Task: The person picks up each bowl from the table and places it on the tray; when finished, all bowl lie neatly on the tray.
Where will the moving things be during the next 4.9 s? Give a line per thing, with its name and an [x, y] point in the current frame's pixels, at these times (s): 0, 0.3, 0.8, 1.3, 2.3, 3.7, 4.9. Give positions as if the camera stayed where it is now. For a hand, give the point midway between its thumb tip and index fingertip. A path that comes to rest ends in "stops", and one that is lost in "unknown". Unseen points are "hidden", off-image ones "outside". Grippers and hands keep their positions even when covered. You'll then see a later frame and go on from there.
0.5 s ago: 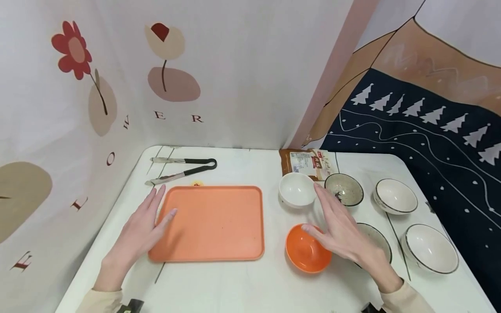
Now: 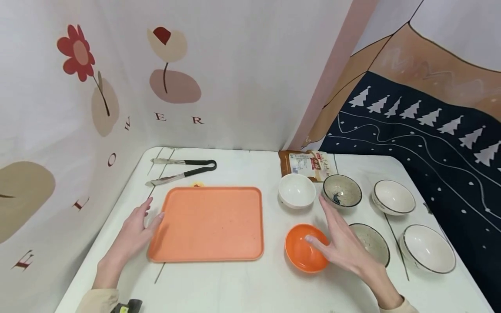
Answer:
orange bowl: [308, 248] [308, 248] [308, 248] [306, 247] [261, 229] [188, 204] [172, 193]
left hand: [150, 206] [153, 209] [157, 212] [155, 213] stops
right hand: [306, 216] [304, 224] [297, 238] [296, 248] [253, 230] [181, 203] [165, 192]

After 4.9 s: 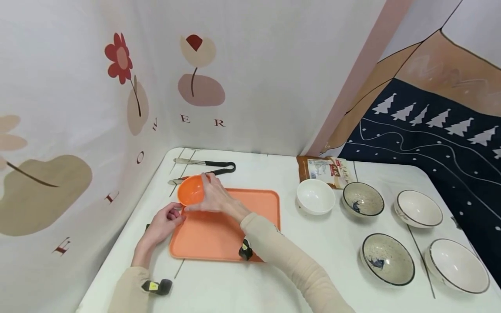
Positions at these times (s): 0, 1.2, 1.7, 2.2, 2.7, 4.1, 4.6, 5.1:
plain white bowl: [315, 197] [315, 197] [315, 197] [315, 197] [314, 195] [292, 193] [256, 203] [223, 218]
right hand: [186, 190] [225, 176] [267, 173] [300, 184] [311, 194] [289, 193] [252, 203] [220, 217]

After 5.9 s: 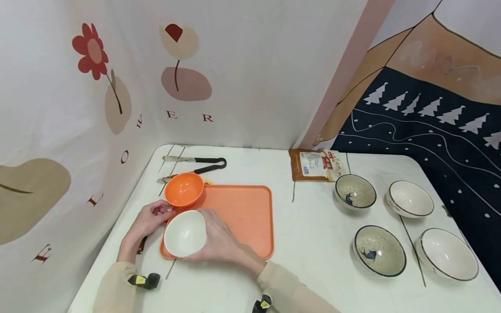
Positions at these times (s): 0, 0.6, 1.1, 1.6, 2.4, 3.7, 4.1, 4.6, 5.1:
plain white bowl: [186, 234] [173, 238] stops
right hand: [180, 236] [168, 239] [165, 238] [170, 232] [232, 188] [337, 175] [348, 178] [349, 189] [353, 192]

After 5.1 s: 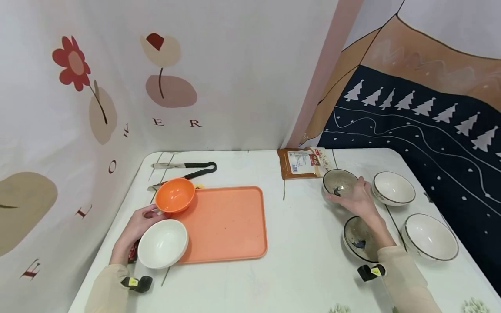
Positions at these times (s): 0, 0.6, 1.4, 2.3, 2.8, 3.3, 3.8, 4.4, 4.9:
speckled gray bowl with blue motif: [342, 186] [342, 185] [313, 184] [249, 204] [223, 220] [210, 227] stops
right hand: [339, 186] [337, 188] [311, 186] [244, 206] [219, 221] [205, 228] [203, 227] [213, 226] [246, 215]

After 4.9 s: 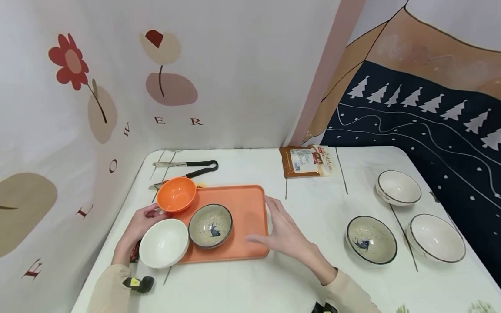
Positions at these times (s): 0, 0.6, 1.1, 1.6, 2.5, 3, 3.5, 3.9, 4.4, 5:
speckled gray bowl with blue motif: [372, 240] [372, 240] [372, 240] [372, 239] [369, 237] [351, 217] [301, 199] [272, 191] [243, 192] [231, 191]
right hand: [248, 216] [317, 209] [359, 227] [372, 243] [368, 239] [348, 220] [297, 199] [269, 191] [239, 192] [228, 190]

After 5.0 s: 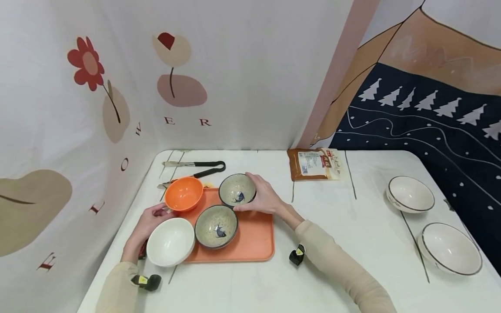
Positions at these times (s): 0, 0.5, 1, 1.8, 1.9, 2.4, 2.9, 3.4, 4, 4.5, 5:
speckled gray bowl with blue motif: [237, 191] [230, 191] [226, 191] stops
cream bowl with dark rim: [410, 195] [410, 195] [410, 195] [410, 195] [410, 195] [410, 195] [410, 195] [410, 195] [409, 194] [410, 194] [402, 186]
right hand: [234, 191] [227, 189] [224, 190] [265, 177] [272, 176] [315, 172] [371, 172] [410, 183] [412, 190] [407, 193] [398, 186]

